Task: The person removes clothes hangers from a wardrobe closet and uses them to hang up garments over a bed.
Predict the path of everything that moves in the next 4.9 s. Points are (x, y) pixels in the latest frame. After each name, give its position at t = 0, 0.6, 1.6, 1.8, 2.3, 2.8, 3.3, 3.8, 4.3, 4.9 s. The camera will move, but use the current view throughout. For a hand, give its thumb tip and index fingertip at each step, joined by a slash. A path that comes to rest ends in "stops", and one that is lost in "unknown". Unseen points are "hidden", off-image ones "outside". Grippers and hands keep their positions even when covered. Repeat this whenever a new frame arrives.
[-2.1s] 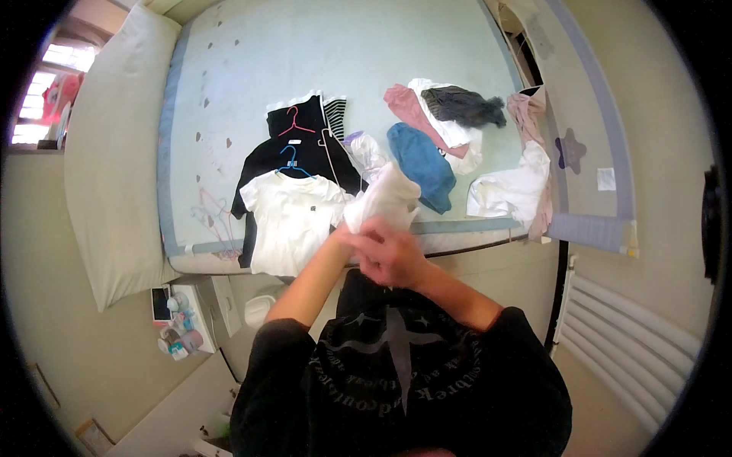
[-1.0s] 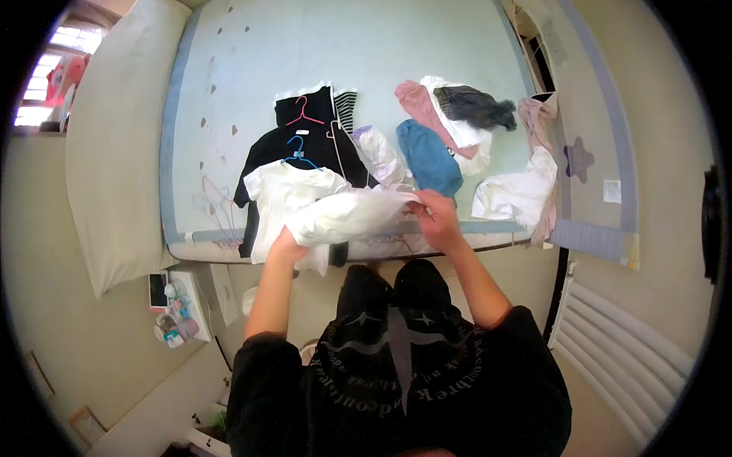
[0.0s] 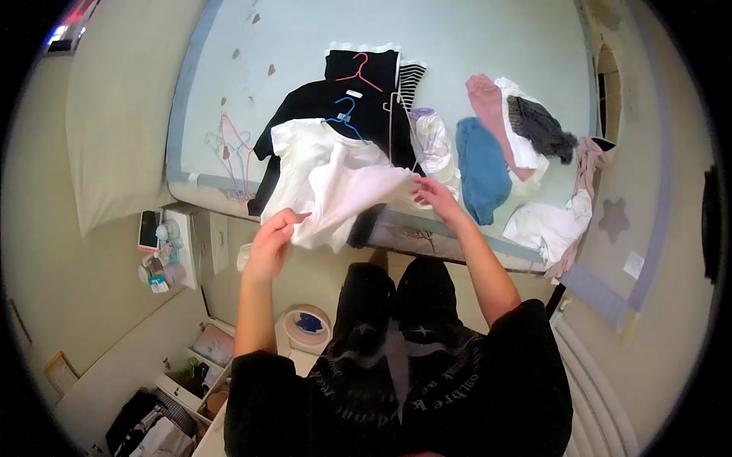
white short-sleeved T-shirt: (349, 197) (311, 206) (444, 329) (473, 345) (494, 347) (466, 273) (471, 297) (464, 268) (477, 306) (474, 295)
pale pink clothes hanger: (399, 128) (402, 133) (520, 291) (553, 322) (537, 333) (543, 313) (546, 299) (545, 295) (543, 308) (544, 309)
left hand: (290, 229)/(297, 230) (244, 261)/(248, 266) (351, 354)/(349, 342) (394, 357)/(392, 350) (490, 343)/(494, 338) (412, 257)/(414, 224) (424, 248)/(423, 237) (423, 201)/(432, 194) (467, 285)/(486, 265) (466, 272)/(474, 253)
right hand: (418, 194)/(413, 180) (418, 150)/(417, 154) (539, 300)/(534, 288) (565, 325)/(566, 313) (525, 317)/(519, 310) (553, 299)/(543, 295) (554, 295)/(549, 288) (558, 286)/(548, 280) (553, 295)/(544, 291) (548, 298)/(541, 293)

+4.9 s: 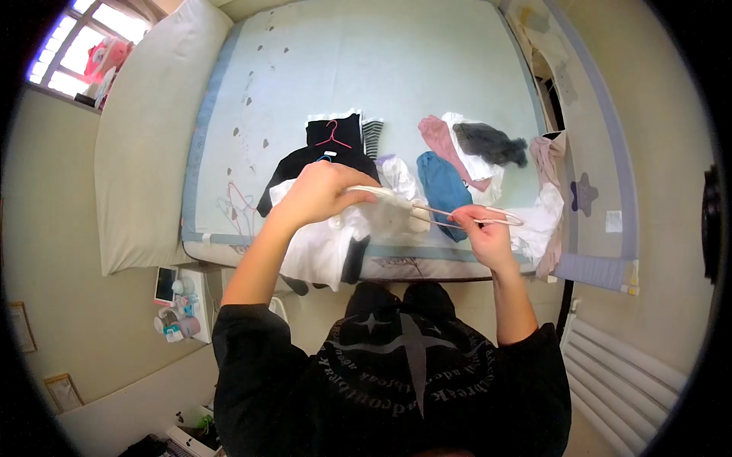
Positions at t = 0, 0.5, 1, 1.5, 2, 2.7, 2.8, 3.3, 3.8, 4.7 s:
white short-sleeved T-shirt: (383, 213) (372, 208) (371, 208) (374, 207) (375, 208) (403, 228) (400, 226) (402, 215) (368, 212) (446, 208)
pale pink clothes hanger: (448, 217) (449, 219) (450, 218) (450, 215) (453, 216) (426, 204) (424, 201) (415, 200) (364, 197) (398, 204)
left hand: (367, 194)/(372, 184) (363, 185)/(363, 175) (361, 186)/(363, 177) (362, 186)/(361, 178) (365, 189)/(366, 181) (416, 209)/(408, 209) (406, 199)/(399, 203) (390, 202)/(387, 206) (332, 214)/(345, 212) (387, 200)/(379, 211)
right hand: (458, 216)/(454, 218) (463, 219)/(458, 222) (463, 215)/(460, 220) (466, 212)/(462, 217) (467, 213)/(463, 217) (437, 203)/(441, 196) (453, 206)/(461, 197) (352, 210)/(358, 200) (401, 203)/(394, 198) (510, 185)/(507, 185)

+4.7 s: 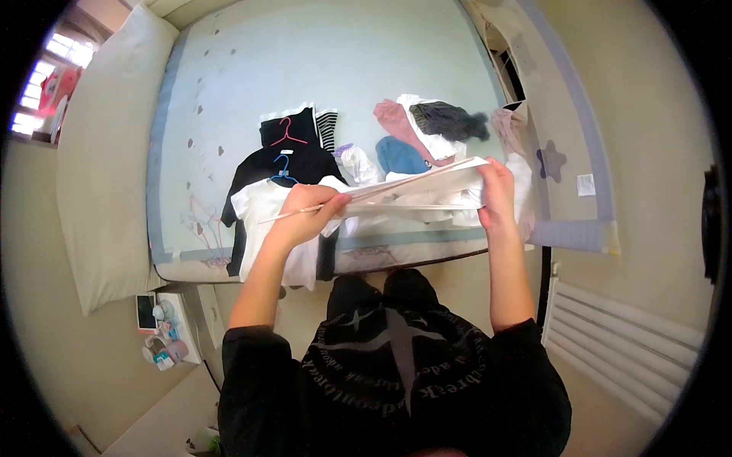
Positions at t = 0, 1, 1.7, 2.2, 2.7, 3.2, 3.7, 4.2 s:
white short-sleeved T-shirt: (412, 197) (418, 197) (409, 191) (406, 200) (395, 199) (393, 201) (371, 192) (358, 200)
pale pink clothes hanger: (360, 199) (371, 215) (362, 215) (364, 219) (354, 197) (378, 186) (409, 145) (422, 170)
left hand: (347, 197)/(340, 209) (367, 225)/(348, 231) (375, 208)/(355, 215) (377, 213)/(357, 219) (349, 195)/(333, 206) (366, 187)/(350, 194) (290, 188)/(280, 180) (291, 186)/(296, 179)
right hand: (477, 163)/(474, 164) (467, 167)/(472, 172) (450, 176)/(457, 173) (444, 189)/(450, 177) (453, 196)/(449, 183) (435, 191)/(433, 179) (481, 169)/(477, 161) (454, 182)/(450, 173)

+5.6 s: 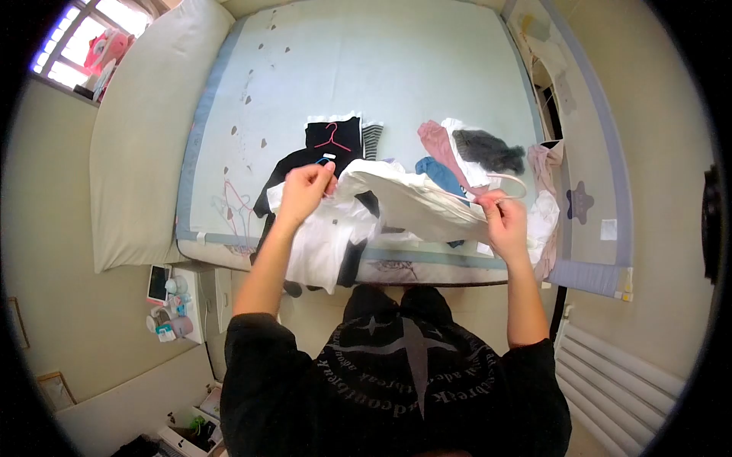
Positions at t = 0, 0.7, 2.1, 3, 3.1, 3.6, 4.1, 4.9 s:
left hand: (334, 169)/(336, 184) (353, 167)/(359, 169) (350, 164)/(352, 159) (348, 162)/(354, 157) (346, 159)/(352, 154) (343, 160)/(348, 155) (344, 160)/(347, 156) (344, 169)/(351, 163)

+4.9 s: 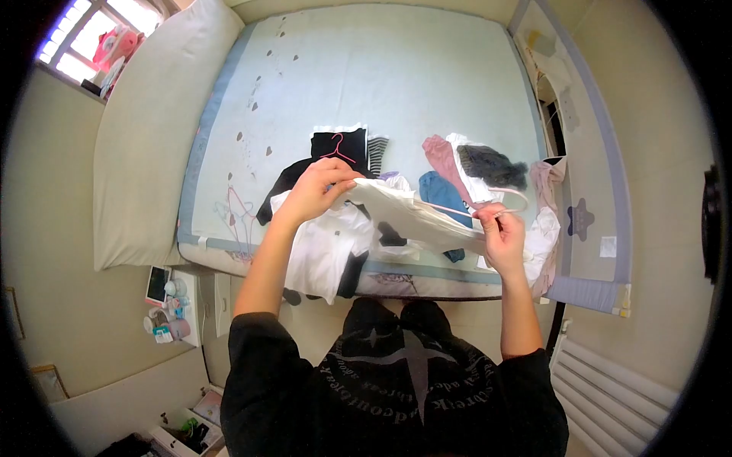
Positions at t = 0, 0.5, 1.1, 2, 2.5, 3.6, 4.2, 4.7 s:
white short-sleeved T-shirt: (414, 219) (423, 223) (405, 223) (240, 290) (273, 270) (319, 240) (312, 241) (312, 241)
pale pink clothes hanger: (471, 214) (467, 211) (389, 199) (169, 292) (239, 226) (327, 192) stops
cream white top: (541, 238) (541, 238) (541, 238) (541, 238) (541, 238) (541, 238) (541, 238) (528, 244)
left hand: (351, 185)/(358, 179) (378, 204)/(380, 197) (356, 204)/(355, 201) (154, 300)/(155, 291) (229, 224)/(231, 221) (337, 215)/(339, 205) (431, 254)/(432, 248) (486, 261)/(487, 256)
right hand: (481, 212)/(477, 217) (464, 213)/(463, 216) (450, 224)/(461, 185) (290, 312)/(284, 302) (308, 267)/(310, 261) (407, 243)/(406, 243) (511, 268)/(522, 265) (534, 262)/(538, 266)

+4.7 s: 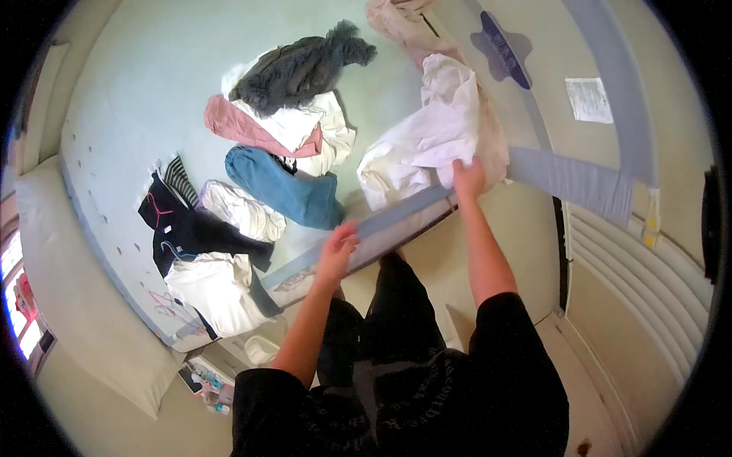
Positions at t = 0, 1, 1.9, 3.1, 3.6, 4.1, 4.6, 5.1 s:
cream white top: (429, 137) (229, 310) (228, 316) (270, 266) (252, 257) (215, 295) (150, 335) (124, 359)
white printed garment: (286, 123) (286, 123) (275, 128) (172, 280) stops
left hand: (353, 237)/(354, 222) (220, 344)/(228, 320) (194, 320)/(207, 299) (244, 257)/(254, 238) (257, 310)/(252, 276) (199, 308)/(201, 287) (115, 357)/(107, 330) (106, 388)/(92, 380)
right hand: (454, 160)/(465, 160) (235, 290)/(229, 281) (268, 168)/(278, 146) (293, 327)/(296, 330) (249, 263)/(248, 238) (263, 342)/(249, 332) (243, 383)/(243, 386) (173, 390)/(156, 376)

